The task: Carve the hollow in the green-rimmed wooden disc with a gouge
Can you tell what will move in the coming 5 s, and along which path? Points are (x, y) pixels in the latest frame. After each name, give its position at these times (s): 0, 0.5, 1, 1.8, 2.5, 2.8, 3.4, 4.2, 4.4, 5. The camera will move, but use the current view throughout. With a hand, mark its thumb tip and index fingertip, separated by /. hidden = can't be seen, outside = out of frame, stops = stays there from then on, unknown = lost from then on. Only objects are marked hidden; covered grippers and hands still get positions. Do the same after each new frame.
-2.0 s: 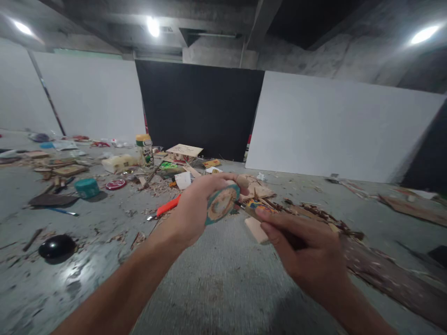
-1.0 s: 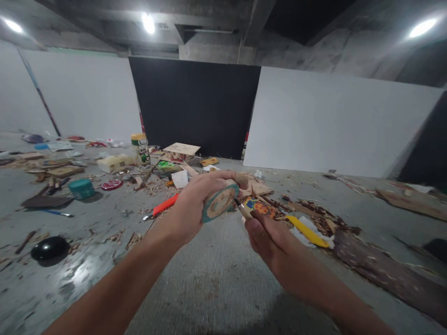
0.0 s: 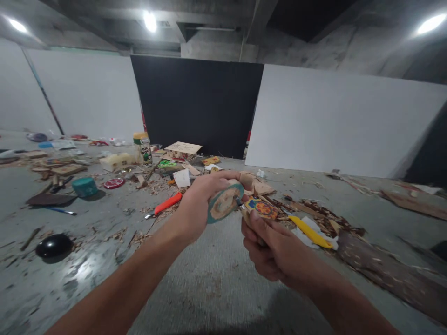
wooden-handled gouge: (247, 216) (249, 219) (250, 221) (256, 231) (248, 214) (250, 217) (256, 225) (249, 213) (251, 214) (259, 218)
right hand: (243, 207)/(253, 239) (241, 211)/(250, 241) (241, 210)/(250, 239) (248, 211)/(243, 234) (236, 213)/(251, 240) (245, 211)/(255, 244) (255, 214)/(256, 238) (243, 210)/(253, 241) (248, 208)/(261, 242) (257, 208)/(266, 246)

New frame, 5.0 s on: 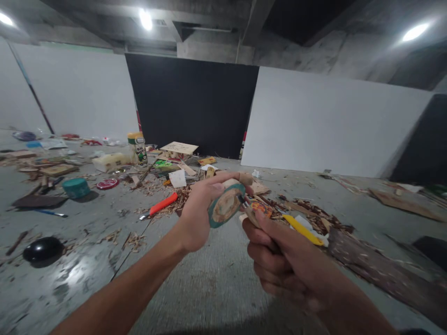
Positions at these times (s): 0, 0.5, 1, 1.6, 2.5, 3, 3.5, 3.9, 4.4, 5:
green-rimmed wooden disc: (227, 205) (224, 202) (225, 196) (229, 202) (231, 203) (229, 206) (225, 204) (225, 198) (229, 204) (227, 206)
left hand: (227, 185)/(252, 184) (221, 180)/(254, 176) (221, 162)/(252, 169) (231, 181)/(261, 176) (225, 174)/(255, 176) (227, 175)/(257, 184) (223, 169)/(255, 180) (229, 170)/(255, 183) (232, 179)/(251, 198) (234, 179)/(252, 194)
right hand: (251, 208)/(259, 245) (253, 206)/(263, 241) (253, 207)/(259, 241) (252, 208)/(259, 244) (257, 213)/(273, 246) (256, 212)/(266, 246) (253, 217)/(259, 247) (252, 217)/(261, 245) (248, 216)/(257, 247) (263, 216)/(277, 244)

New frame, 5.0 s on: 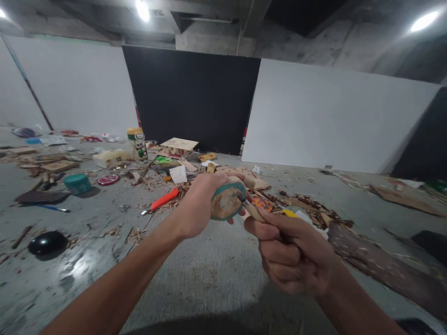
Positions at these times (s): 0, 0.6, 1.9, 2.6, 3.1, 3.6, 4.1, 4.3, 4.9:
wooden-handled gouge: (256, 214) (253, 216) (253, 219) (249, 226) (250, 225) (258, 217) (256, 220) (257, 222) (249, 212)
left hand: (235, 173)/(253, 189) (232, 176)/(254, 193) (231, 169)/(254, 177) (236, 179)/(258, 186) (234, 181)/(257, 187) (227, 172)/(254, 179) (232, 177)/(256, 179) (234, 177)/(255, 181) (235, 179)/(252, 190)
right hand: (265, 210)/(278, 237) (261, 210)/(270, 243) (253, 214)/(268, 248) (247, 215)/(262, 255) (249, 219)/(259, 258) (256, 209)/(270, 248) (257, 212)/(273, 247) (254, 211)/(270, 253) (246, 213)/(258, 243)

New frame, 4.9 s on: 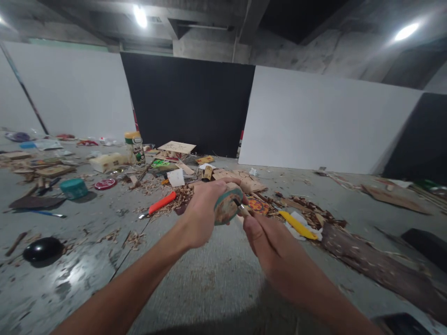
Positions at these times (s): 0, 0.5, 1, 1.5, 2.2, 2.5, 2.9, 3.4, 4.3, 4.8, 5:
green-rimmed wooden disc: (228, 205) (223, 200) (220, 197) (225, 199) (227, 196) (222, 194) (221, 193) (225, 184) (229, 188) (232, 187) (233, 186)
wooden-handled gouge: (244, 213) (243, 208) (242, 208) (245, 215) (240, 209) (231, 218) (241, 204) (243, 202) (245, 211) (249, 209) (244, 201)
left hand: (230, 182)/(247, 193) (224, 179)/(240, 184) (221, 176)/(243, 179) (223, 183)/(241, 184) (227, 184)/(246, 195) (226, 185)/(234, 193) (217, 174)/(232, 172) (235, 191)/(237, 180) (232, 195)/(239, 182) (238, 194)/(243, 181) (238, 193)/(232, 169)
right hand: (241, 215)/(253, 243) (239, 213)/(246, 231) (241, 206)/(245, 232) (241, 207)/(250, 233) (240, 214)/(244, 231) (234, 222)/(236, 233) (241, 208)/(245, 220) (243, 203)/(248, 219) (243, 202)/(240, 218) (246, 200)/(245, 217) (242, 198)/(240, 213)

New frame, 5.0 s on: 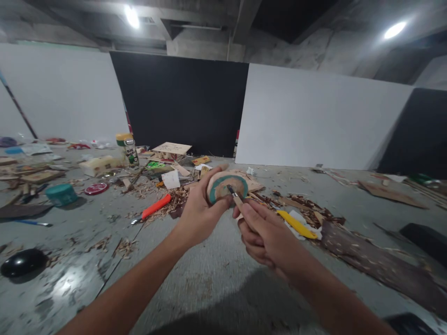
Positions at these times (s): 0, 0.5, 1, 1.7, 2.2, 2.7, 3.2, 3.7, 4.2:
green-rimmed wooden disc: (228, 188) (220, 185) (191, 248) (177, 245) (180, 246) (194, 249) (221, 221) (222, 238) (220, 237)
wooden-handled gouge: (240, 204) (306, 224) outside outside outside outside (244, 231) (245, 242) (242, 243)
black smartphone: (410, 325) outside outside outside outside outside outside stops
left hand: (233, 195)/(227, 169) (230, 191)/(214, 163) (203, 259)/(195, 225) (188, 257)/(182, 225) (189, 259)/(183, 225) (204, 261)/(195, 224) (234, 234)/(222, 210) (232, 244)/(225, 225) (231, 243)/(225, 224)
right hand: (237, 200)/(236, 216) (276, 238)/(301, 243) outside outside outside outside (245, 234)/(242, 233) (249, 249)/(232, 240) (243, 245)/(229, 243)

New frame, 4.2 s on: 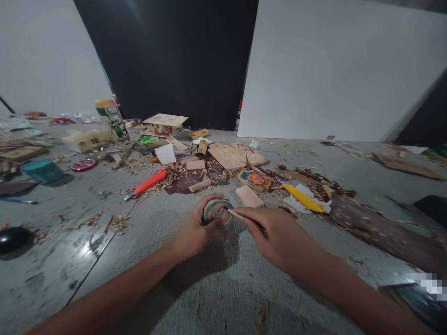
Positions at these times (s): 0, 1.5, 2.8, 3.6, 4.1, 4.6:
green-rimmed wooden disc: (219, 213) (240, 138) (208, 160) (206, 156) (200, 146) (191, 148)
wooden-handled gouge: (243, 219) (253, 162) (272, 189) (248, 191) (259, 181) (258, 175)
left hand: (231, 219)/(224, 199) (245, 145)/(248, 112) (222, 166)/(220, 125) (228, 157)/(228, 121) (224, 155)/(215, 105) (215, 142)/(212, 110)
right hand: (244, 222)/(229, 219) (261, 153)/(258, 151) (270, 200)/(237, 157) (241, 195)/(220, 159) (259, 168)/(224, 144) (249, 183)/(228, 148)

